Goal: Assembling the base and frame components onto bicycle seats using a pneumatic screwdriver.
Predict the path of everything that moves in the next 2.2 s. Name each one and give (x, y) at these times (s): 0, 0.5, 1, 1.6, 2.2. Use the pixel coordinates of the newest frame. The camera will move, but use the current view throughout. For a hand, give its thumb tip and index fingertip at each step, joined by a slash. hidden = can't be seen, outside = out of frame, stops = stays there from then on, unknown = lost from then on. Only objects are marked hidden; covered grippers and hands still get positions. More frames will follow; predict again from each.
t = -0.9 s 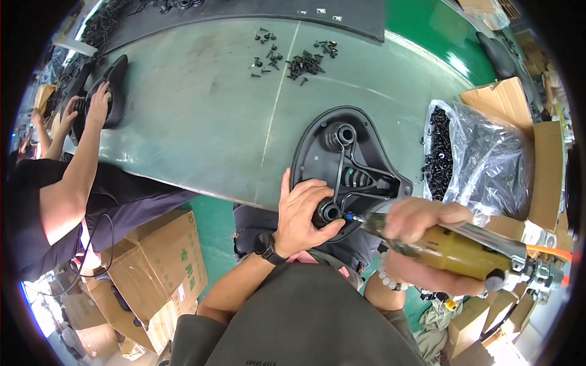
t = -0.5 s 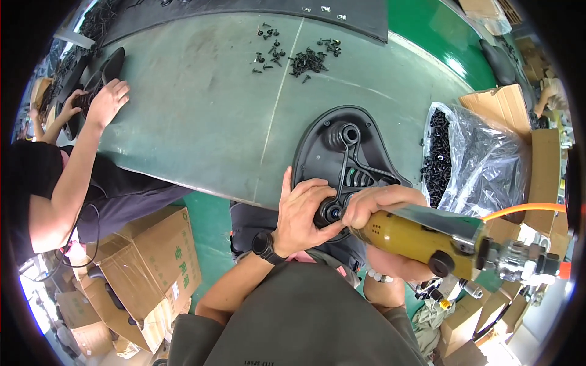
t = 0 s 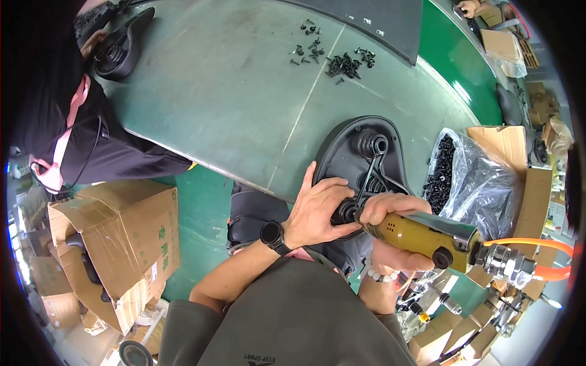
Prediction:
yellow pneumatic screwdriver: (428, 240) (425, 245) (411, 258) (413, 248) (431, 273)
left hand: (353, 223)/(351, 194) (345, 225)/(351, 191) (345, 223)/(352, 194) (344, 229)/(351, 185) (418, 295)/(453, 256)
right hand: (427, 269)/(390, 206) (425, 288)/(394, 204) (401, 298)/(390, 221) (410, 281)/(394, 197) (428, 270)/(390, 226)

